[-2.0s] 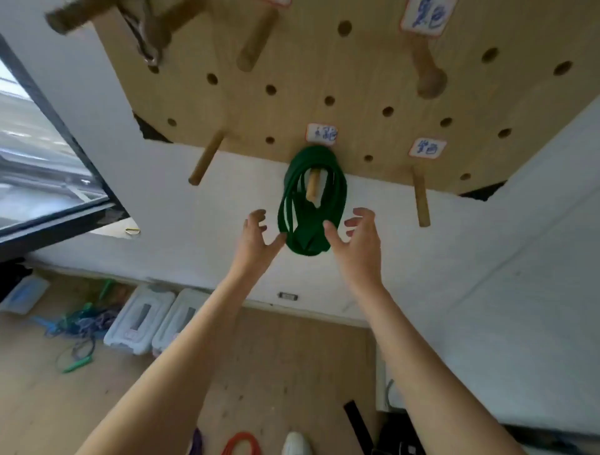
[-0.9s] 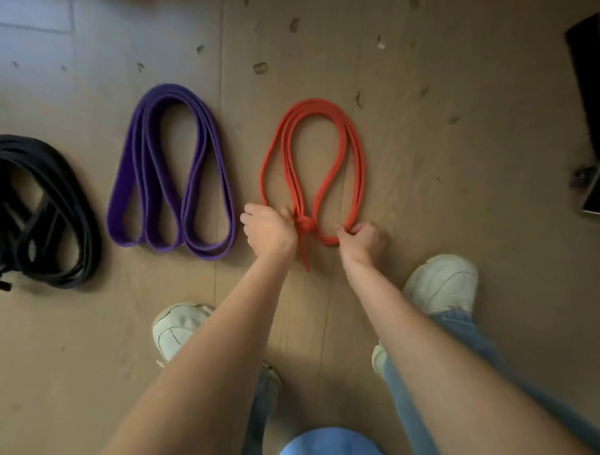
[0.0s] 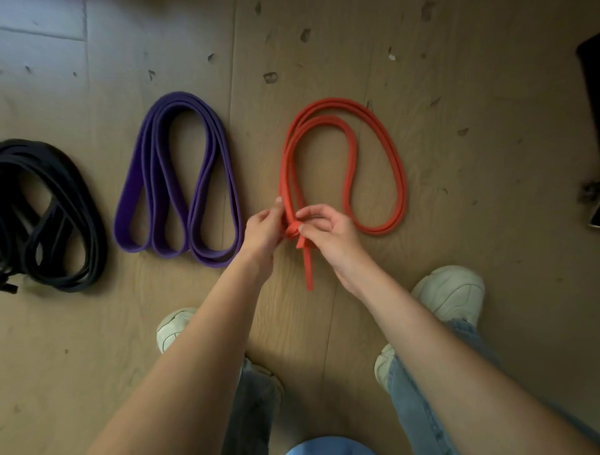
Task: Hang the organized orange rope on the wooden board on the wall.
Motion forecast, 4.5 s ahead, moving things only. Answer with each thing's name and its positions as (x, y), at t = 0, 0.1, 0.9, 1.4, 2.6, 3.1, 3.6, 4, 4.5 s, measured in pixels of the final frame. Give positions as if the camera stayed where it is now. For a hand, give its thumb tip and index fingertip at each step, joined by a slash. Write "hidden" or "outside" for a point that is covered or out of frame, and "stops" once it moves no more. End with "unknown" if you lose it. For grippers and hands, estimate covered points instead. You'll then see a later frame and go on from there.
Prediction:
orange resistance band: (337, 169) (337, 169) (326, 164) (334, 139) (332, 162) hidden hidden hidden hidden
left hand: (277, 197)/(291, 214) (282, 191)/(298, 214) (282, 205)/(269, 199) (293, 183)/(272, 173) (327, 189)/(345, 191) unknown
right hand: (296, 228)/(297, 219) (294, 229)/(292, 217) (369, 210)/(373, 201) (389, 163)/(393, 136) (320, 168)/(312, 173) unknown

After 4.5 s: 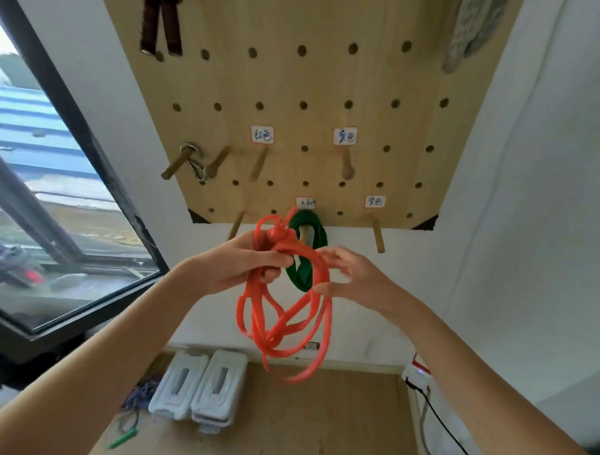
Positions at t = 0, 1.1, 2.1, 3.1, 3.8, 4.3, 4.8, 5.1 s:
orange resistance band: (284, 296) (256, 173) (258, 196) (257, 189) (251, 171) (253, 173) (259, 178) (262, 181)
left hand: (292, 264)/(296, 257) (252, 150)/(252, 136) (262, 230)/(258, 227) (270, 218)/(258, 204) (251, 176)/(250, 159) (252, 176)/(254, 168) (257, 194)/(259, 193) (261, 202)/(263, 202)
right hand: (309, 287)/(307, 261) (265, 153)/(269, 145) (267, 227)/(269, 232) (278, 185)/(274, 174) (278, 150)/(271, 144) (262, 160)/(258, 150) (273, 169)/(277, 163) (273, 173)/(275, 165)

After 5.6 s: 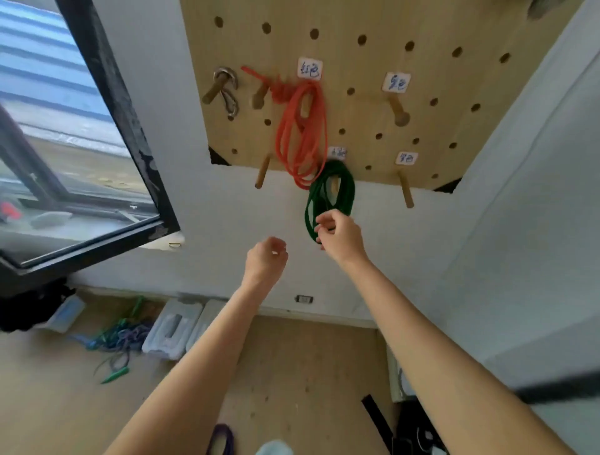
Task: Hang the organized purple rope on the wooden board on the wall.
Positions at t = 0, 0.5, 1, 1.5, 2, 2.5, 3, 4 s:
purple resistance band: (221, 441) (221, 441) outside outside outside outside (195, 448) (282, 334)
left hand: (279, 254)/(283, 247) outside outside outside outside outside outside (260, 266)/(274, 264)
right hand: (321, 228)/(315, 223) outside outside outside outside (188, 450)/(191, 451) (213, 415)/(220, 408) (279, 270)/(273, 232)

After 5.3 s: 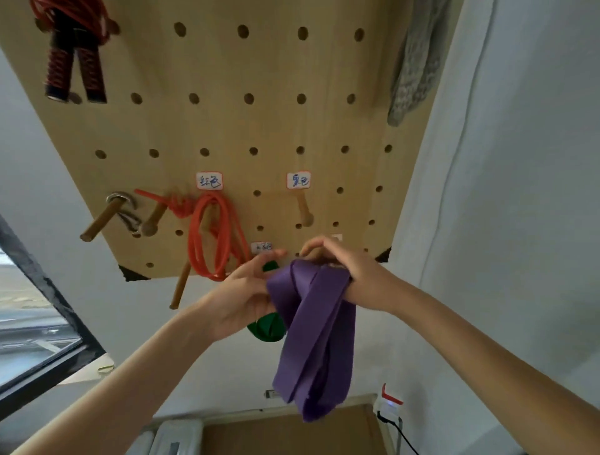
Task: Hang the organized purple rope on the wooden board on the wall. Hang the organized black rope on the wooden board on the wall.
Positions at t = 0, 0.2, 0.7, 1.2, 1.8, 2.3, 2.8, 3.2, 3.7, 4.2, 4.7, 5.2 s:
purple resistance band: (314, 333) (321, 348) (326, 326) (339, 318) (330, 349) (335, 349) (323, 296) (328, 297) (336, 288) stops
left hand: (285, 290)/(294, 254) (293, 263)/(308, 274) (346, 285)/(317, 231) (337, 244)/(336, 253) (337, 323)/(342, 299) (335, 310)/(336, 289) (331, 262)/(325, 250) (328, 271)/(315, 261) (298, 345)/(303, 337) outside outside outside
right hand: (314, 282)/(300, 259) (340, 280)/(318, 267) (346, 269)/(321, 250) (344, 264)/(331, 251) (345, 314)/(338, 303) (353, 312)/(352, 301) (340, 268)/(348, 257) (348, 263)/(350, 258) (336, 320)/(336, 314) outside outside outside

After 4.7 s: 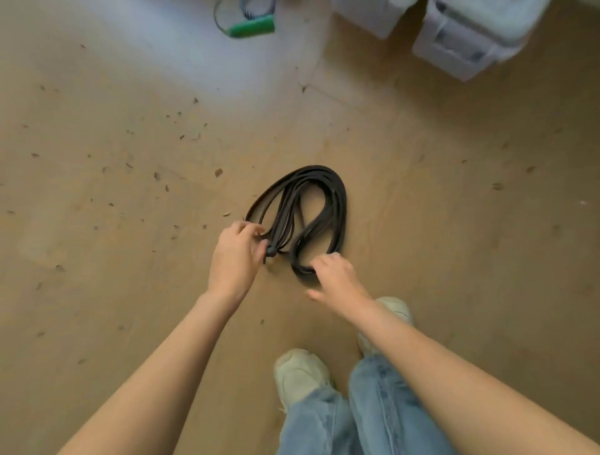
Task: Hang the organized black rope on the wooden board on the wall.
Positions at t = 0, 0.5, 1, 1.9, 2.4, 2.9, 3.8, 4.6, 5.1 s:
black resistance band: (300, 218) (312, 213) (312, 210) (314, 219) (315, 221) (317, 225) hidden hidden hidden
left hand: (264, 242)/(260, 231) (276, 223)/(254, 205) (288, 219)/(269, 210) (277, 228)/(276, 228) (301, 242)/(300, 238) (296, 244)/(294, 244) unknown
right hand: (304, 288)/(311, 263) (326, 264)/(331, 255) (326, 235)/(340, 246) (295, 233)/(314, 225) (300, 225)/(300, 229) (300, 238)/(305, 237) unknown

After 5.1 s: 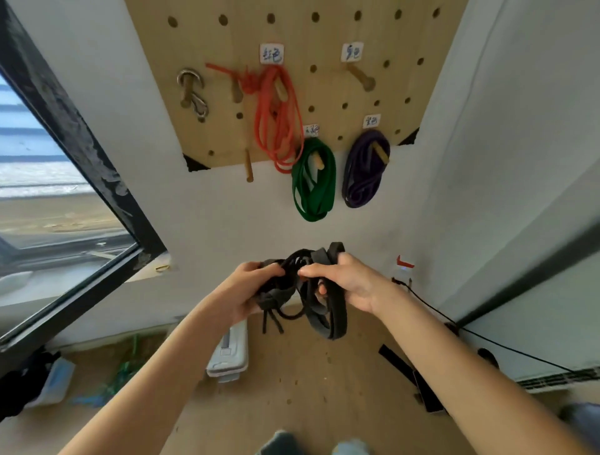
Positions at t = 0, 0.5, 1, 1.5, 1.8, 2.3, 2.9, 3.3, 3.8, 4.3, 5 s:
black resistance band: (307, 289) (304, 269) (312, 263) (306, 252) (317, 273) (300, 267) (323, 255) (350, 224) (338, 213) (338, 219) (342, 187)
left hand: (285, 271)/(290, 277) (300, 255)/(301, 258) (269, 251)/(274, 253) (254, 246)/(257, 242) (264, 270)/(268, 264) (299, 233)/(301, 237) (322, 219)/(327, 221) (323, 211)/(321, 208) (334, 157)/(346, 147) (342, 164)/(341, 157) (342, 135)/(345, 136)
right hand: (301, 270)/(302, 271) (297, 276)/(300, 266) (361, 255)/(364, 237) (366, 242)/(365, 234) (368, 246)/(376, 244) (332, 257)/(310, 254) (318, 239)/(309, 199) (338, 193)/(343, 174) (337, 187)/(340, 160) (338, 189)/(334, 170) (359, 163)/(355, 122)

